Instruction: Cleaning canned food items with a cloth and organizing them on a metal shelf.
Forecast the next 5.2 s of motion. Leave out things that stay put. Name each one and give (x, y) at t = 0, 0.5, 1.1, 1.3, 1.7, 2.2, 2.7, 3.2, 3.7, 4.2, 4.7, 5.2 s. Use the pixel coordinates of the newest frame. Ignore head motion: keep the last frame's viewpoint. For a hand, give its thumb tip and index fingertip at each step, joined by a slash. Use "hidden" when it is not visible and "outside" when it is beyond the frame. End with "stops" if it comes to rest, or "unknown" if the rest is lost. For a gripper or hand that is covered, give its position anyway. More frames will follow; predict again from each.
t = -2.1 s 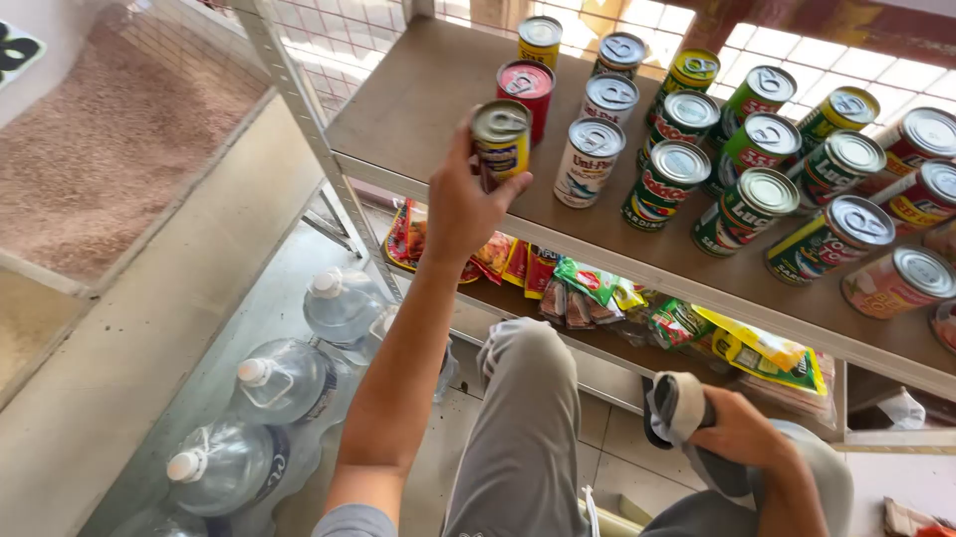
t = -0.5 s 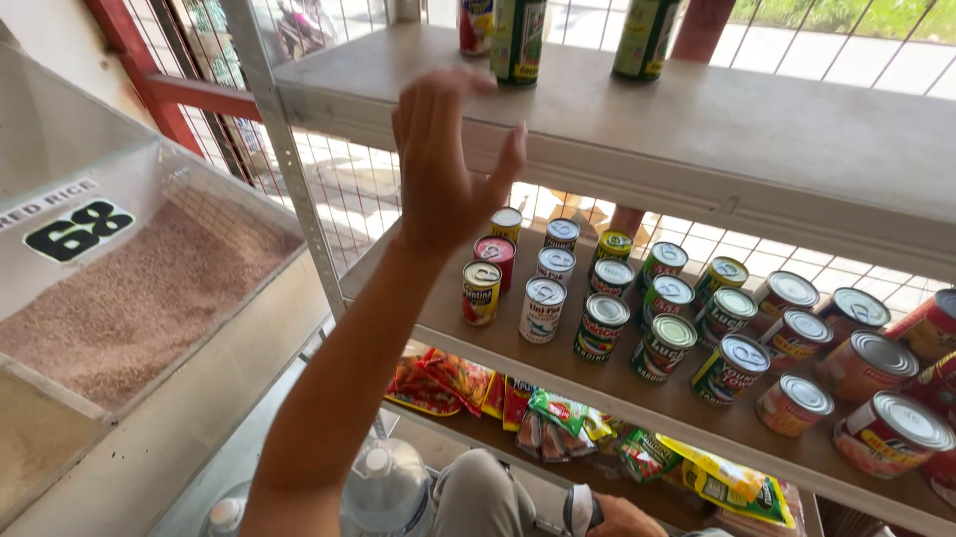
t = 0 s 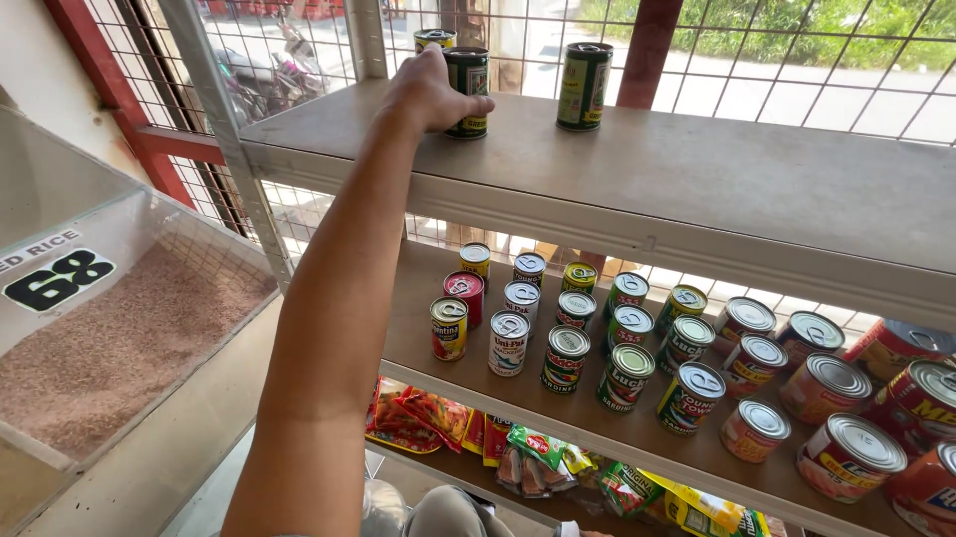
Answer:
green Jolly peas can with red lid: (466, 92) (575, 280) (602, 529) (609, 504) (676, 455) (669, 448) (646, 440) (671, 471) (668, 477) (656, 478) (673, 491) (685, 500)
gray and white cloth: hidden hidden outside (680, 528) (717, 475) (708, 471) (665, 462) (695, 493) (693, 487) (686, 484) (707, 493) (732, 500)
left hand: (493, 109)/(445, 75) (596, 340)/(571, 233) (597, 526)/(596, 482) (597, 498)/(601, 464) (657, 452)/(672, 426) (632, 427)/(662, 421) (610, 427)/(651, 430) (628, 440)/(678, 449) (618, 433)/(672, 450) (618, 440)/(664, 448) (653, 483)/(680, 457) (674, 494)/(686, 464)

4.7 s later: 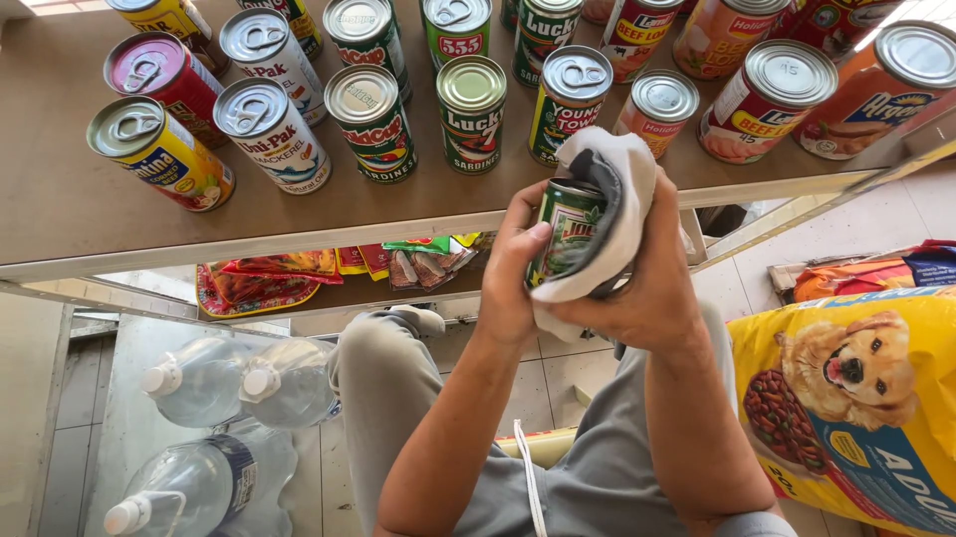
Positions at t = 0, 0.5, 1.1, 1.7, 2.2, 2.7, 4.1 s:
green Jolly peas can with red lid: (566, 236) (582, 242) (572, 244) (559, 248) (567, 240) (559, 250) (553, 257)
gray and white cloth: (605, 224) (635, 219) (624, 237) (610, 249) (607, 250) (604, 256) (621, 249)
left hand: (542, 236)/(566, 187) (568, 240)/(574, 195) (530, 224)/(559, 189) (509, 208)/(564, 200) (552, 231)/(546, 185) (482, 213)/(562, 180) (538, 216)/(575, 190)
right hand: (555, 291)/(633, 156) (587, 250)/(651, 160) (577, 323)/(604, 159) (562, 319)/(580, 180) (562, 299)/(590, 189) (548, 271)/(591, 202) (586, 223)/(611, 206)

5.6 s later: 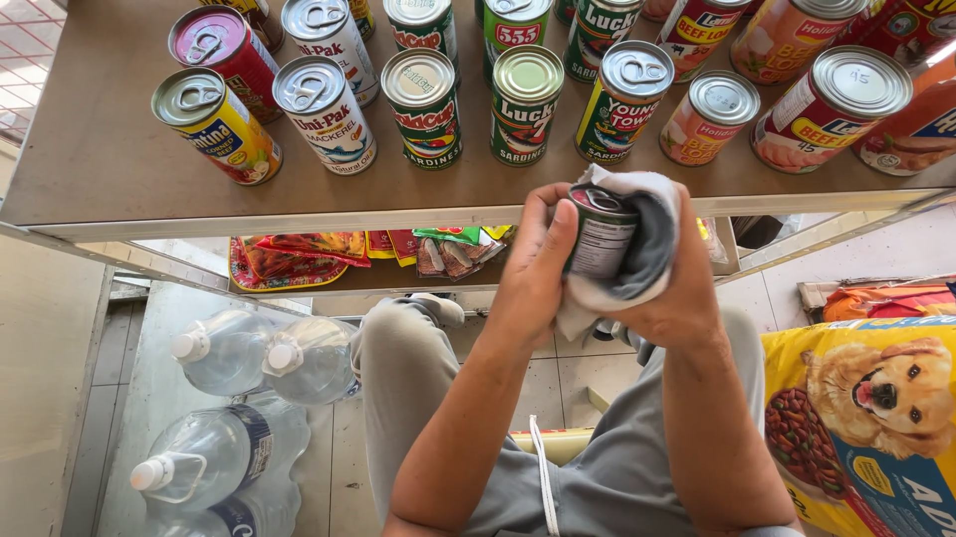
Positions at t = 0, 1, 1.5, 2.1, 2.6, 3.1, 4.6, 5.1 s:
green Jolly peas can with red lid: (599, 236) (580, 241) (598, 242) (614, 242) (610, 234) (585, 237) (591, 237) (616, 295)
gray and white cloth: (635, 251) (624, 252) (663, 234) (720, 222) (719, 242) (650, 283) (653, 322) (720, 330)
left hand: (576, 208)/(584, 187) (543, 191)/(569, 197) (570, 219)/(570, 191) (656, 294)/(604, 185) (635, 272)/(609, 182) (626, 276)/(600, 186) (633, 274)/(618, 187) (640, 357)/(649, 248)
right hand: (554, 281)/(616, 181) (553, 310)/(610, 180) (607, 246)/(636, 178) (744, 199)/(734, 183) (781, 265)/(794, 180) (600, 311)/(619, 237) (733, 397)/(614, 269) (789, 392)/(673, 278)

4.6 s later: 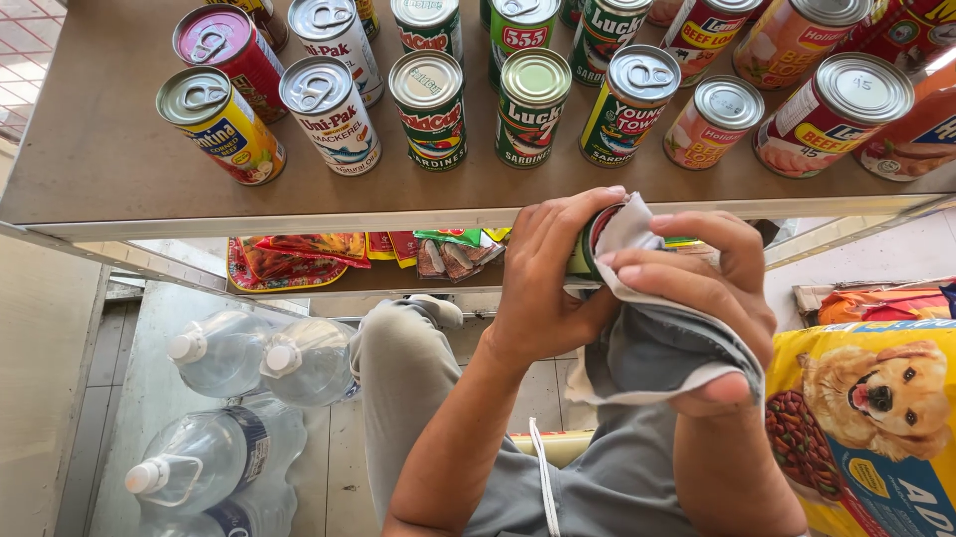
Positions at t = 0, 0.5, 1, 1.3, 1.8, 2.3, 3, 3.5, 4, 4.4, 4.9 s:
green Jolly peas can with red lid: (595, 245) (618, 303) (595, 323) (595, 308) (591, 281) (566, 277) (587, 301) (576, 297) (565, 283) (561, 247) (593, 225)
gray and white cloth: (657, 331) (723, 339) (681, 374) (681, 346) (727, 365) (667, 389) (724, 371) (668, 378) (634, 336) (708, 306) (711, 299)
left hand: (634, 282)/(622, 196) (642, 365)/(652, 257) (614, 374)/(639, 299) (609, 361)/(629, 270) (618, 335)/(619, 232) (605, 339)/(609, 236) (591, 360)/(626, 272) (599, 349)/(619, 252) (605, 332)/(613, 231) (609, 305)/(573, 196) (595, 295)/(545, 210)
right hand: (739, 407)/(618, 277) (793, 402)/(676, 286) (754, 465)/(616, 336) (732, 423)/(628, 299) (887, 442)/(720, 299) (683, 422)/(597, 351) (826, 396)/(705, 287) (717, 425)/(615, 320) (654, 409)/(584, 284) (851, 344)/(713, 258) (849, 327)/(726, 233)

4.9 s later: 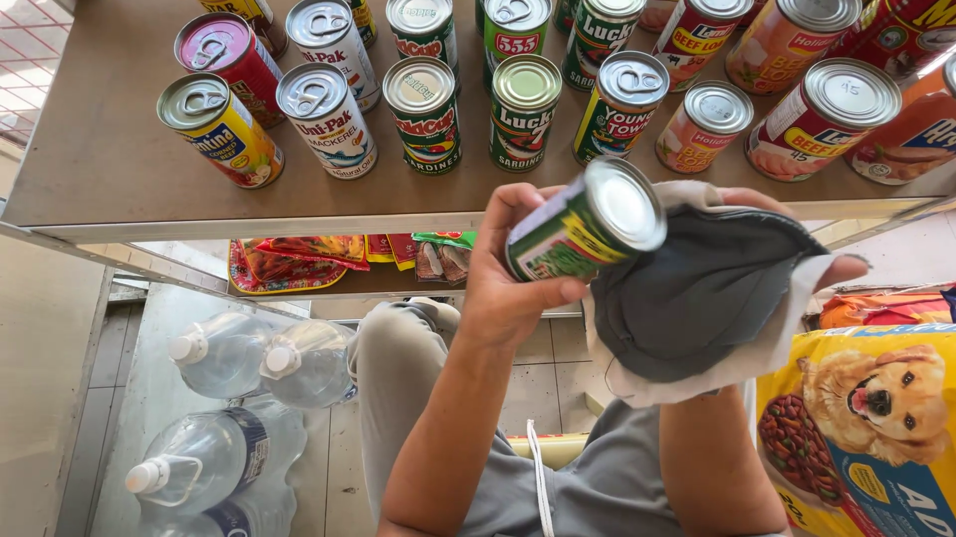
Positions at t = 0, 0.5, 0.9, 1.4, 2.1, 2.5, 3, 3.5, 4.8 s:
green Jolly peas can with red lid: (586, 224) (589, 265) (572, 272) (556, 265) (558, 277) (558, 271) (553, 277) (547, 284) (555, 255)
gray and white cloth: (702, 295) (677, 280) (627, 276) (627, 290) (617, 273) (633, 304) (603, 299) (599, 293) (614, 281)
left hand: (588, 293)/(538, 209) (609, 309)/(602, 220) (610, 307)/(595, 222) (588, 296)/(577, 222) (593, 302)/(592, 233) (591, 299)/(585, 227) (605, 294)/(596, 230) (600, 294)/(592, 229) (591, 268)/(571, 206)
right hand: (838, 321)/(716, 230) (773, 305)/(670, 211) (636, 355)/(618, 242) (607, 339)/(598, 261) (611, 334)/(584, 249) (621, 369)/(605, 280) (604, 365)/(584, 259) (609, 360)/(573, 256) (592, 323)/(586, 230)

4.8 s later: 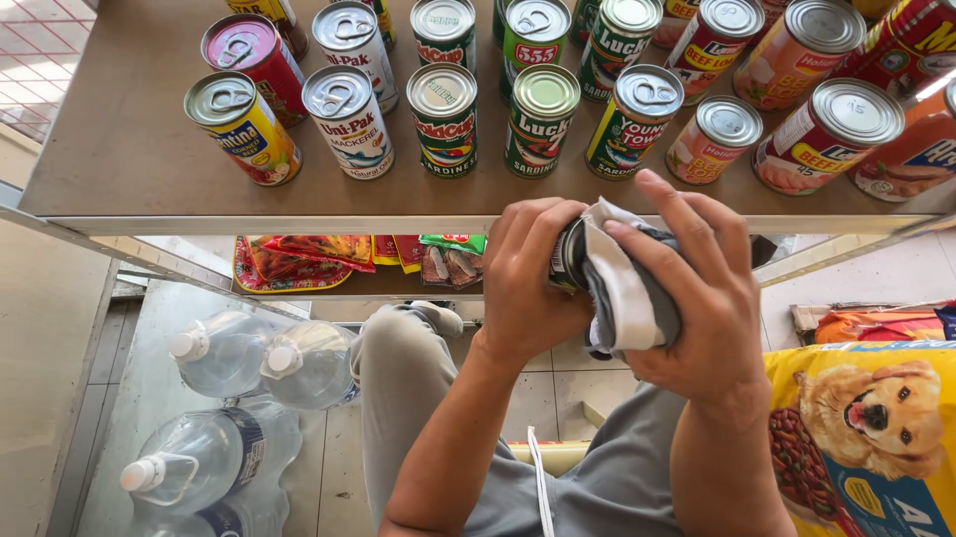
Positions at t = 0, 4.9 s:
yellow Argentina corned beef can: (242, 128) (291, 155)
green Jolly peas can with red lid: (569, 257) (131, 52)
gray and white cloth: (627, 283) (571, 342)
left hand: (603, 271)/(588, 209) (346, 196)/(279, 138)
right hand: (604, 324)/(602, 232) (579, 360)/(567, 343)

